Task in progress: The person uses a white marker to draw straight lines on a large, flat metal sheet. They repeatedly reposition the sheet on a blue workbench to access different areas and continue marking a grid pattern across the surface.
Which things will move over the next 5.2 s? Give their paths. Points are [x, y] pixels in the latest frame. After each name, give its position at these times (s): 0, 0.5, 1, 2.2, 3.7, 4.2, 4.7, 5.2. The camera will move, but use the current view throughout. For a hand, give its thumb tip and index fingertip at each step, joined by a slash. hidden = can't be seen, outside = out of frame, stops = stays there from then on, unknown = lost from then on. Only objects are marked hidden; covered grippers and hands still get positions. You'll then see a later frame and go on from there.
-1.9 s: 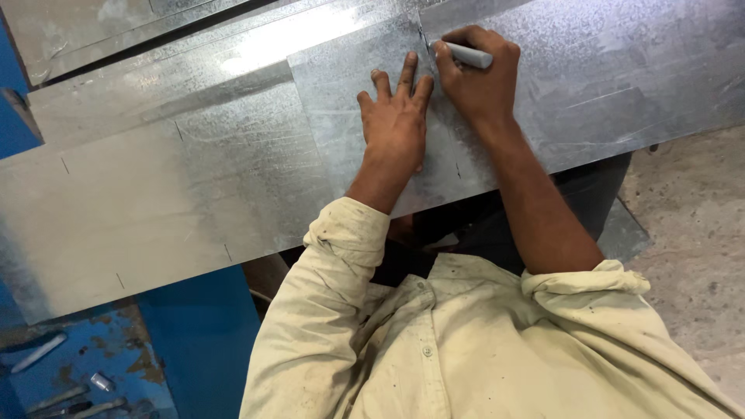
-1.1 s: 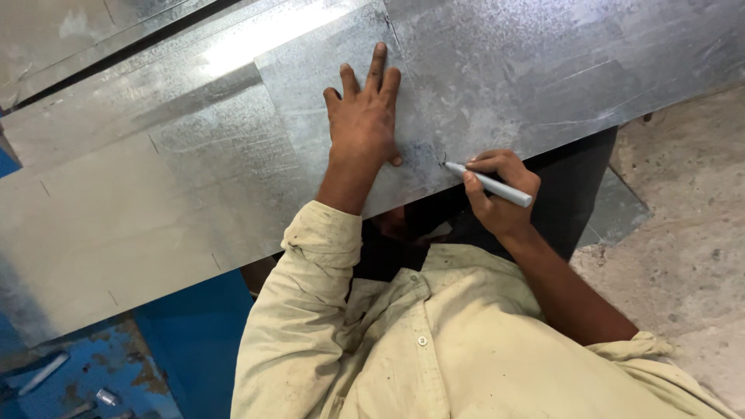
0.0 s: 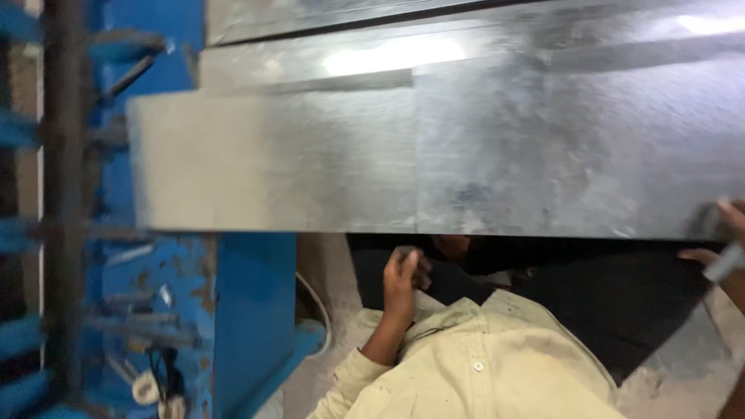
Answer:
white marker: [725, 262] [690, 286] [637, 228] [563, 224] [624, 234] stops
long metal sheet: [436, 151] [398, 150] [369, 138] [438, 145] stops
small rectangular metal template: [482, 145] [482, 145] [482, 145] [444, 140] [544, 134] [546, 130] stops
left hand: [415, 249]/[422, 252] [395, 218]/[407, 218] [323, 200]/[336, 198] [448, 157]/[402, 133] [464, 236]/[447, 180] [466, 235]/[449, 182] [466, 234]/[453, 186] [466, 235]/[455, 186]
right hand: [667, 228]/[681, 208] [634, 223]/[638, 210] [617, 223]/[619, 214] [520, 240]/[540, 200] [573, 243]/[593, 215] stops

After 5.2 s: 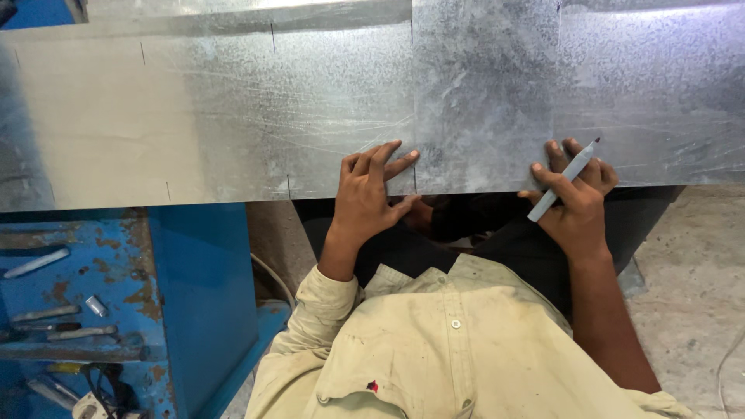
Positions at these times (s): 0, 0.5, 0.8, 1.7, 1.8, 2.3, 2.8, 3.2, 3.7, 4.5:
white marker: [563, 180] [585, 185] [579, 187] [578, 185] [583, 184] [580, 186] [572, 186] [568, 185] [618, 176] [594, 57]
small rectangular metal template: [484, 88] [478, 87] [484, 88] [477, 89] [484, 88] [482, 87] [483, 87] [480, 86] [481, 84] [505, 83]
left hand: [420, 197]/[407, 148] [409, 200]/[400, 149] [415, 193]/[396, 148] [409, 194]/[414, 161] [408, 195]/[416, 162] [415, 191]/[402, 148] [412, 191]/[402, 154] [407, 194]/[409, 171] [409, 196]/[408, 152] [477, 144]/[524, 48]
right hand: [518, 192]/[534, 167] [541, 196]/[552, 171] [542, 193]/[548, 179] [543, 187]/[550, 175] [543, 188]/[548, 175] [538, 194]/[548, 174] [537, 187]/[542, 176] [535, 186]/[538, 177] [582, 169]/[588, 161] [580, 44]/[585, 51]

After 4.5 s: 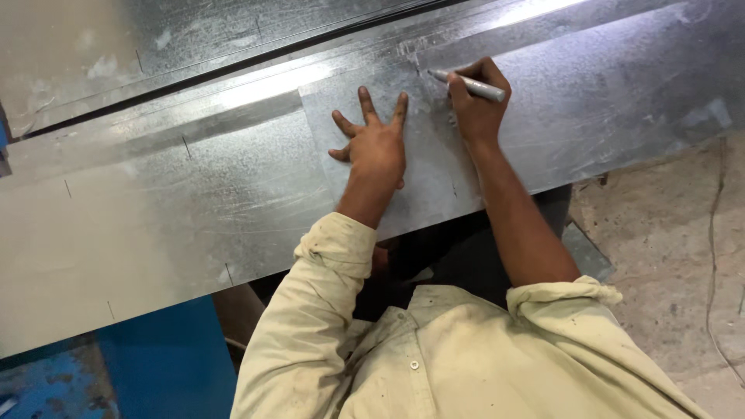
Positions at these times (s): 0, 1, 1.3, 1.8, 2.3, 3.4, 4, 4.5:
white marker: [468, 85] [474, 85] [464, 88] [466, 86] [509, 195] [515, 168] [508, 143] [499, 153]
long metal sheet: [343, 169] [343, 169] [343, 169] [343, 169] [343, 169] [310, 149] [281, 154] [224, 177]
left hand: [395, 185]/[406, 93] [382, 146]/[416, 91] [382, 149]/[411, 90] [395, 183]/[410, 92] [401, 177]/[411, 80] [389, 187]/[393, 158] [299, 233]/[308, 229] [281, 221]/[299, 229]
right hand: [452, 77]/[459, 82] [458, 71]/[460, 77] [446, 73]/[449, 74] [448, 73]/[451, 79] [495, 179]/[494, 178] [497, 169]/[500, 147] [498, 159]/[492, 134] [480, 132]/[466, 129]

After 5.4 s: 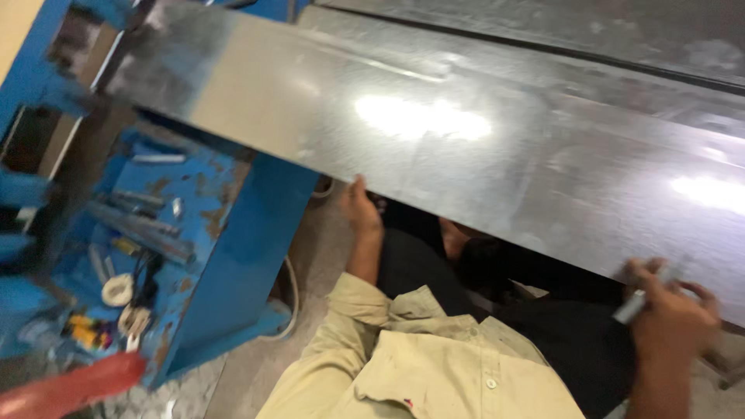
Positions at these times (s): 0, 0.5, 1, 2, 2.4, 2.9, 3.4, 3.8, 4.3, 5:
white marker: [650, 290] [624, 287] [636, 301] [620, 295] [627, 294] [637, 296] [639, 297] [641, 297] [641, 296] [656, 317]
long metal sheet: [436, 140] [507, 191] [491, 177] stops
small rectangular metal template: [477, 151] [477, 151] [486, 144] [470, 169] [584, 218] [583, 207] [585, 205] [585, 204] [587, 200] [578, 198]
left hand: [359, 177]/[370, 184] [337, 225]/[344, 239] [435, 155]/[418, 124] [456, 185]/[424, 154] [490, 249]/[493, 195] [482, 269]/[500, 219] [483, 266]/[498, 232] [485, 266]/[499, 232] [485, 264]/[499, 230] [474, 266]/[494, 227]
right hand: [644, 279]/[634, 271] [608, 279]/[611, 263] [613, 291]/[626, 273] [582, 288]/[609, 267] [560, 321]/[604, 266] [578, 307]/[613, 270] [579, 307]/[615, 273] [580, 307]/[617, 274] [579, 304]/[615, 271] [603, 315]/[625, 291]

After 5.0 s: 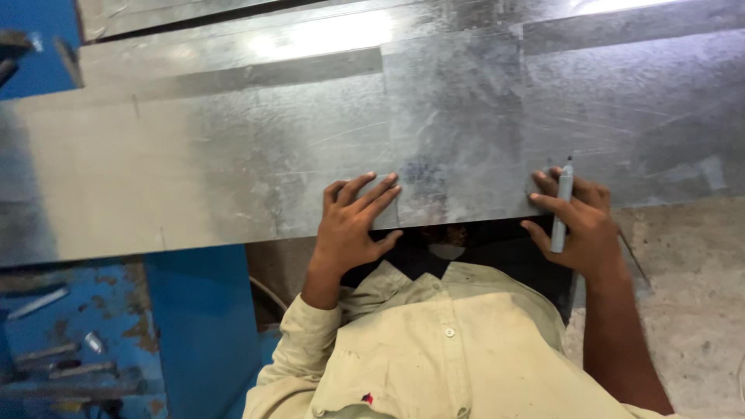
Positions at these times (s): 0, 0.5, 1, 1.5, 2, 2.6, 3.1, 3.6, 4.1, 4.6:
white marker: [562, 206] [558, 222] [554, 220] [556, 223] [603, 208] [568, 93] [557, 91] [561, 98] [578, 150] [579, 214]
small rectangular metal template: [458, 128] [465, 133] [464, 130] [461, 133] [472, 132] [476, 125] stops
left hand: [398, 231]/[397, 188] [401, 229]/[401, 191] [399, 229]/[398, 190] [399, 227]/[399, 187] [415, 212]/[403, 162] [463, 181]/[506, 99] [464, 179]/[508, 96] [466, 174]/[510, 93] [470, 176]/[513, 92] [475, 175]/[518, 88]
right hand: [523, 222]/[531, 194] [525, 227]/[531, 213] [523, 223]/[527, 213] [525, 227]/[533, 213] [578, 207]/[584, 177] [546, 78]/[547, 77] [536, 77]/[540, 71] [538, 84]/[540, 80] [564, 134]/[559, 133] [568, 192]/[567, 193]

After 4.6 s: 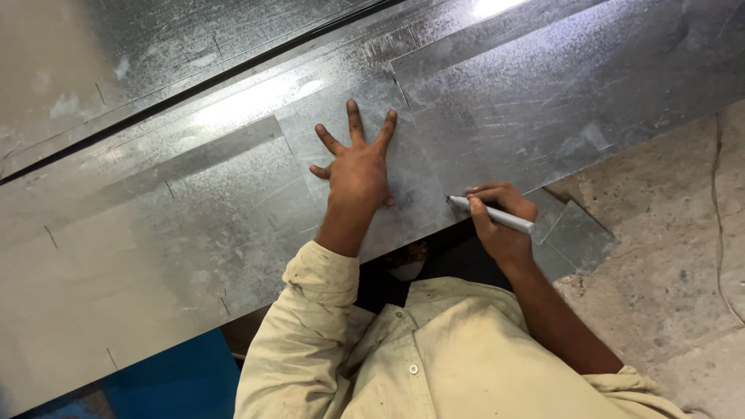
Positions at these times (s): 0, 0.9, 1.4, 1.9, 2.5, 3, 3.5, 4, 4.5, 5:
white marker: [491, 214] [537, 195] hidden hidden [479, 192] [443, 221] [412, 202] [451, 202] stops
long metal sheet: [332, 190] [332, 190] [242, 211] [239, 215] [271, 203] [226, 233] stops
small rectangular metal template: [367, 165] [367, 165] [367, 165] [367, 165] [367, 165] [328, 198] [332, 173] [342, 166] stops
left hand: [388, 205]/[396, 113] [386, 207]/[391, 156] [308, 263]/[325, 265] [248, 289]/[266, 294] [179, 299]/[167, 299] [320, 215]/[268, 197] [329, 281]/[293, 233] [333, 272]/[289, 222] [336, 266]/[286, 216] [335, 268]/[297, 221]
right hand: [474, 196]/[474, 198] [513, 180]/[518, 155] unknown

